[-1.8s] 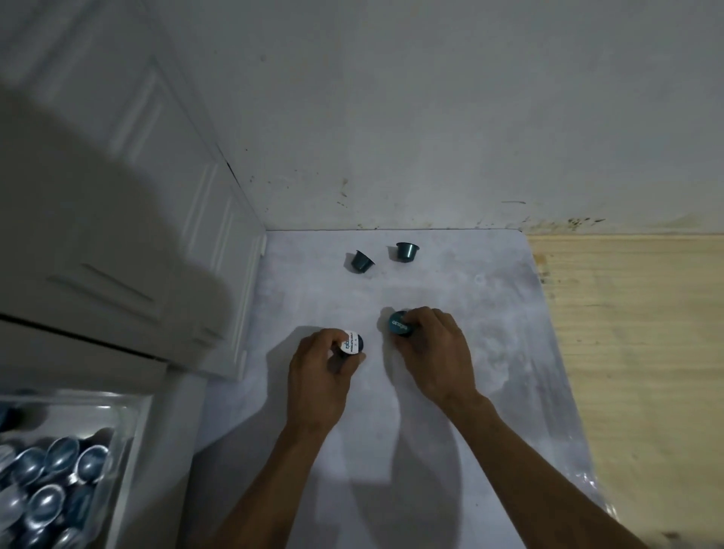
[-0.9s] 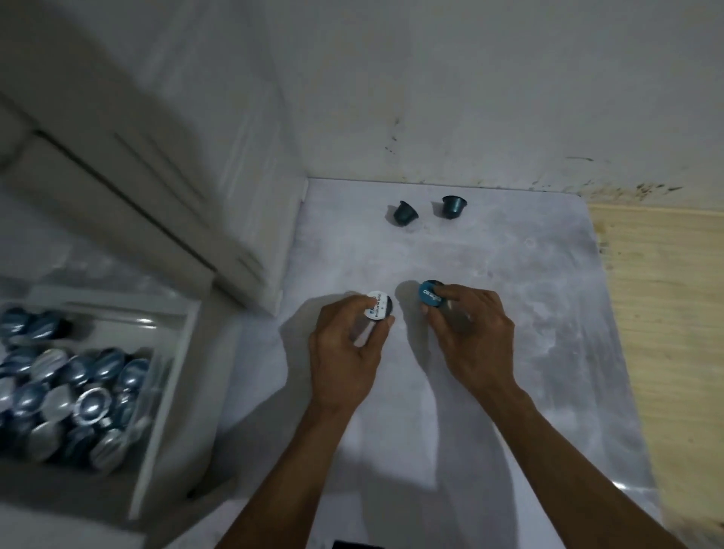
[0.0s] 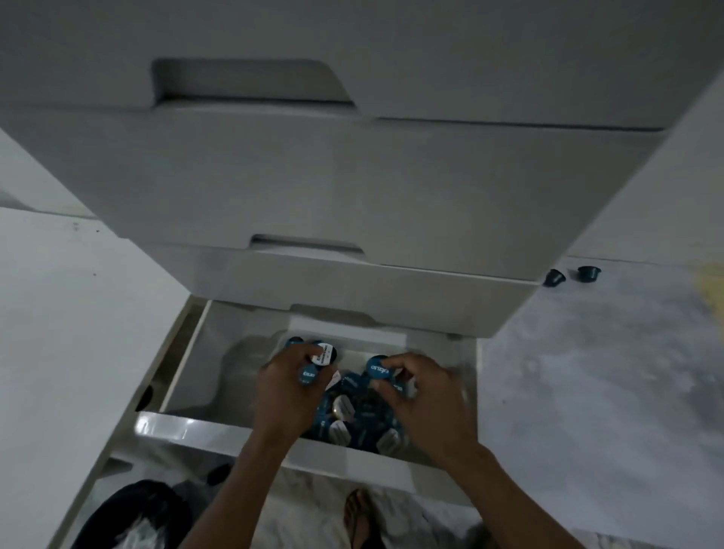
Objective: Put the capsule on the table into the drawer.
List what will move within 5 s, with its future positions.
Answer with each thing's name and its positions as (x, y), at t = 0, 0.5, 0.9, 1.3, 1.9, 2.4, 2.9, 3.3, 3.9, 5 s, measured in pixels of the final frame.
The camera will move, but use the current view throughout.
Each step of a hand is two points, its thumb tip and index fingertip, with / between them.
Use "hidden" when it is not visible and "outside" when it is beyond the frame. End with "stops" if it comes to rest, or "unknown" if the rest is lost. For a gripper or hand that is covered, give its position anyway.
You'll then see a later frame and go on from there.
dark capsule with white label: (324, 354) (340, 353) (344, 355) (343, 356) (343, 355) (335, 355) stops
dark capsule with teal lid: (379, 368) (363, 359) stops
left hand: (333, 366)/(326, 355) (339, 359)/(340, 351) (337, 364)/(338, 360) (337, 361)/(336, 363) (339, 359)/(342, 362) (347, 361)/(340, 356) (536, 405)/(526, 377) (657, 322)/(647, 305) (575, 285)/(563, 263) (579, 286)/(570, 274)
right hand: (375, 385)/(379, 368) (363, 367)/(361, 354) (363, 368)/(363, 354) (359, 367)/(360, 353) (361, 368)/(358, 352) (378, 369)/(387, 353) (564, 392)/(576, 368) (701, 311)/(707, 298) (585, 270)/(598, 259) (593, 284)/(600, 271)

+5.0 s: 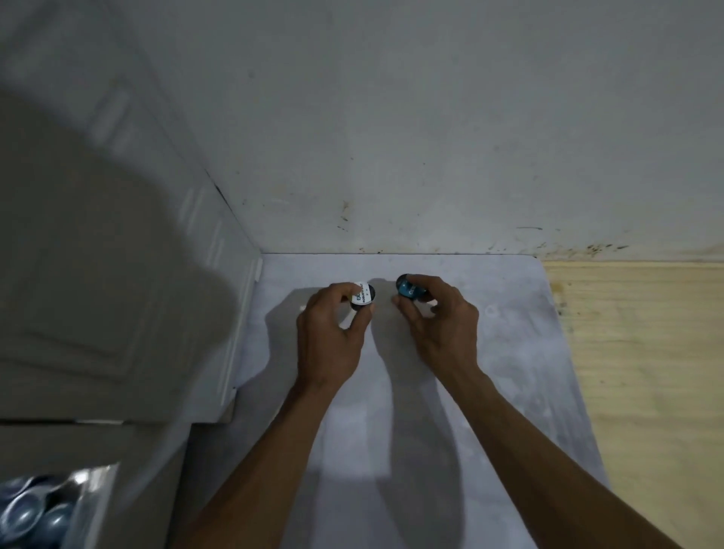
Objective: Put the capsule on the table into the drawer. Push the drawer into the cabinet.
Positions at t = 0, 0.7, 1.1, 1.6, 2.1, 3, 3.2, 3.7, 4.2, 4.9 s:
dark capsule with white label: (362, 295) outside outside outside (3, 497) (14, 482) (8, 488) outside outside outside
dark capsule with teal lid: (411, 288) (219, 497) outside (8, 497) (31, 498) (56, 482) (53, 484) (29, 496) outside outside
white plastic drawer: (57, 507) (57, 507) (57, 507) (57, 507) (57, 507) (57, 507) (57, 507) (57, 507) (57, 507) outside
left hand: (372, 307)/(360, 291) outside outside outside/(5, 495) outside/(2, 510) outside/(32, 474) outside/(24, 483) outside/(7, 480) outside outside
right hand: (397, 299)/(408, 279) (194, 537)/(221, 484) outside outside/(2, 491) (28, 517)/(29, 493) (59, 527)/(61, 503) (57, 536)/(55, 511) (28, 520)/(38, 490) outside outside

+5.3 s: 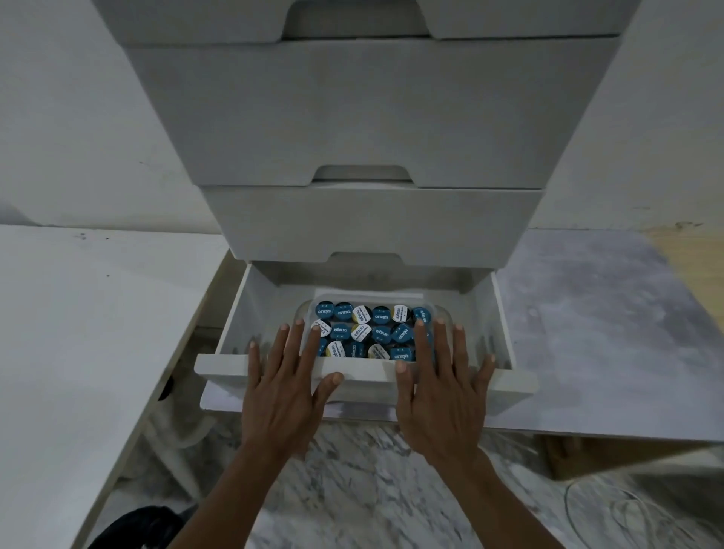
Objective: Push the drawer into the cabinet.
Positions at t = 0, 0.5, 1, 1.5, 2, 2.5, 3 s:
white plastic drawer: (368, 342) (362, 331) (367, 300) (368, 293) (369, 293) (368, 286) (365, 284)
left hand: (336, 372)/(313, 328) (337, 340)/(312, 296) (338, 284)/(308, 241) (342, 269)/(311, 232) (336, 270)/(312, 234) (333, 259)/(310, 228) (339, 258)/(312, 231)
right hand: (404, 361)/(427, 323) (401, 331)/(425, 294) (404, 270)/(427, 237) (407, 257)/(428, 227) (408, 270)/(424, 230) (406, 258)/(424, 224) (397, 250)/(426, 226)

